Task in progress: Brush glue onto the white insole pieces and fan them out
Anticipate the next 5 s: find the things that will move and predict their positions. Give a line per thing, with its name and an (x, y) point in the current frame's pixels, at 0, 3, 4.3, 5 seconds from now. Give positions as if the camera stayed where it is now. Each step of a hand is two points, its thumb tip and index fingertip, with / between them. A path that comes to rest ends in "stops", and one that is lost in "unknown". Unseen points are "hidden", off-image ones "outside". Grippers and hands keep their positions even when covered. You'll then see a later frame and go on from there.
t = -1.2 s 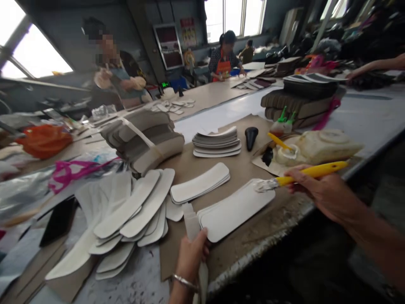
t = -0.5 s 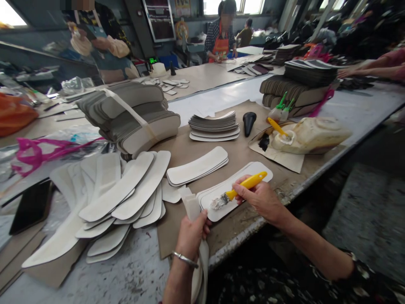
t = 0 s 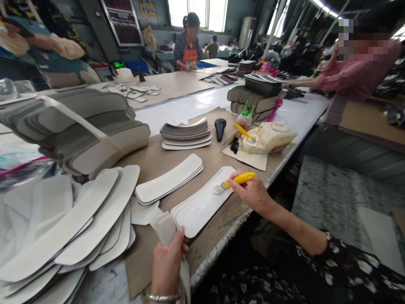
yellow-handled glue brush: (234, 181) (262, 168) (178, 216) (232, 173)
white insole piece: (204, 203) (216, 202) (211, 193) (209, 198)
single white fabric strip: hidden (249, 225) (218, 206) (207, 198)
right hand: (230, 181)/(231, 182) (240, 175)/(243, 181) (184, 218)/(187, 214) (229, 177)/(233, 175)

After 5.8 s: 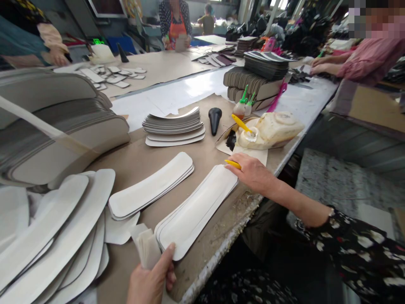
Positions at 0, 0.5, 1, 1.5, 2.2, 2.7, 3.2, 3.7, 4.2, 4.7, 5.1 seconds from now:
yellow-handled glue brush: (235, 165) (245, 170) (244, 189) (247, 198) (254, 223) (235, 209) (231, 193) (198, 212) (245, 185) (211, 212) (204, 245)
bunch of white fabric strips: (148, 249) (143, 258) (122, 283) outside outside outside outside (142, 249) (144, 249) (144, 253) outside
white insole piece: (199, 210) (198, 214) (197, 225) (194, 233) (197, 241) (182, 235) (61, 229) stops
white insole piece: hidden hidden hidden hidden hidden hidden (184, 221) (194, 212) (194, 216) (199, 213) (199, 208)
single white fabric strip: (197, 208) (198, 209) (199, 217) (195, 225) (198, 234) (182, 232) (61, 229) stops
left hand: (174, 241)/(172, 269) (170, 248)/(166, 264) (156, 272)/(153, 284) (146, 289)/(143, 288) outside/(137, 299) (114, 300)/(129, 298) outside/(97, 298) (162, 245)/(165, 266) (163, 246)/(167, 268) (165, 247)/(166, 266) (148, 296)/(166, 288)
right hand: (225, 167)/(227, 165) (230, 173)/(229, 175) (224, 194)/(239, 197) (224, 202)/(230, 202) (234, 205)/(242, 208) (213, 202)/(228, 207) (231, 165)/(217, 182) (187, 211)/(192, 210) (235, 183)/(233, 183) (197, 213)/(201, 213) (181, 253)/(190, 261)

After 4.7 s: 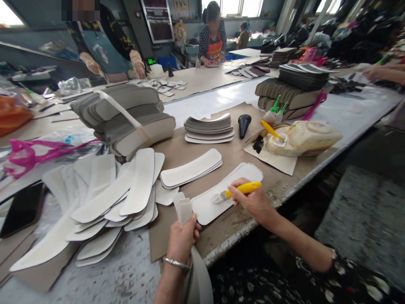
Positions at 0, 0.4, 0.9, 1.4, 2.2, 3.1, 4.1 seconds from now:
yellow-handled glue brush: (239, 190) (235, 204) (223, 218) (233, 214) (211, 191) (201, 197) (251, 171)
bunch of white fabric strips: (184, 211) (182, 231) (194, 236) (198, 235) (173, 217) (179, 209) (181, 208)
single white fabric strip: hidden hidden hidden hidden (249, 202) (239, 206) (222, 193)
left hand: (199, 211)/(198, 226) (194, 227)/(202, 231) (210, 234)/(214, 235) (214, 226)/(211, 224) (189, 208)/(188, 213) (198, 207)/(194, 216) (201, 209)/(195, 222)
right hand: (228, 187)/(230, 191) (219, 203)/(222, 215) (209, 221)/(215, 226) (216, 215)/(220, 223) (207, 203)/(217, 205) (202, 205)/(204, 201) (252, 174)/(254, 174)

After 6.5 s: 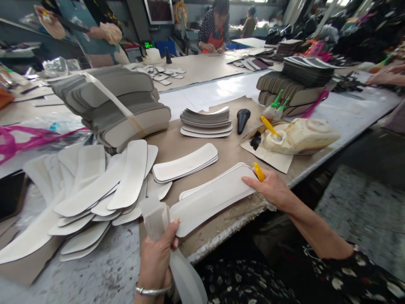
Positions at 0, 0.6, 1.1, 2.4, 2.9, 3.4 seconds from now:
yellow-handled glue brush: (259, 174) (259, 178) (244, 188) (240, 185) (249, 176) (263, 175)
white insole piece: (213, 199) (213, 208) (209, 209) (206, 209) (207, 209) (219, 208)
single white fabric strip: (213, 198) (212, 206) (208, 207) (206, 208) (206, 207) (218, 207)
left hand: (179, 218)/(171, 228) (182, 220)/(176, 227) (179, 223)/(173, 225) (178, 224)/(173, 227) (177, 235)/(174, 232) (178, 231)/(173, 232)
right hand: (244, 178)/(245, 180) (247, 175)/(251, 186) (244, 185)/(240, 185) (242, 183)/(239, 183) (246, 174)/(244, 175) (242, 183)/(248, 187)

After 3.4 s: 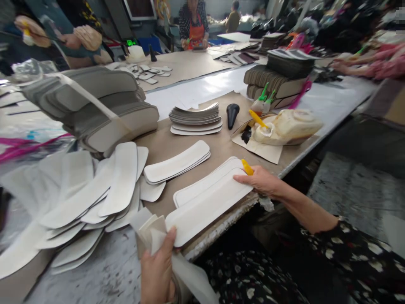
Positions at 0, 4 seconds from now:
bunch of white fabric strips: (151, 233) (78, 248)
white insole piece: (209, 207) (97, 177)
single white fabric strip: (208, 205) (97, 177)
left hand: (169, 235)/(165, 237) (20, 295)/(60, 248)

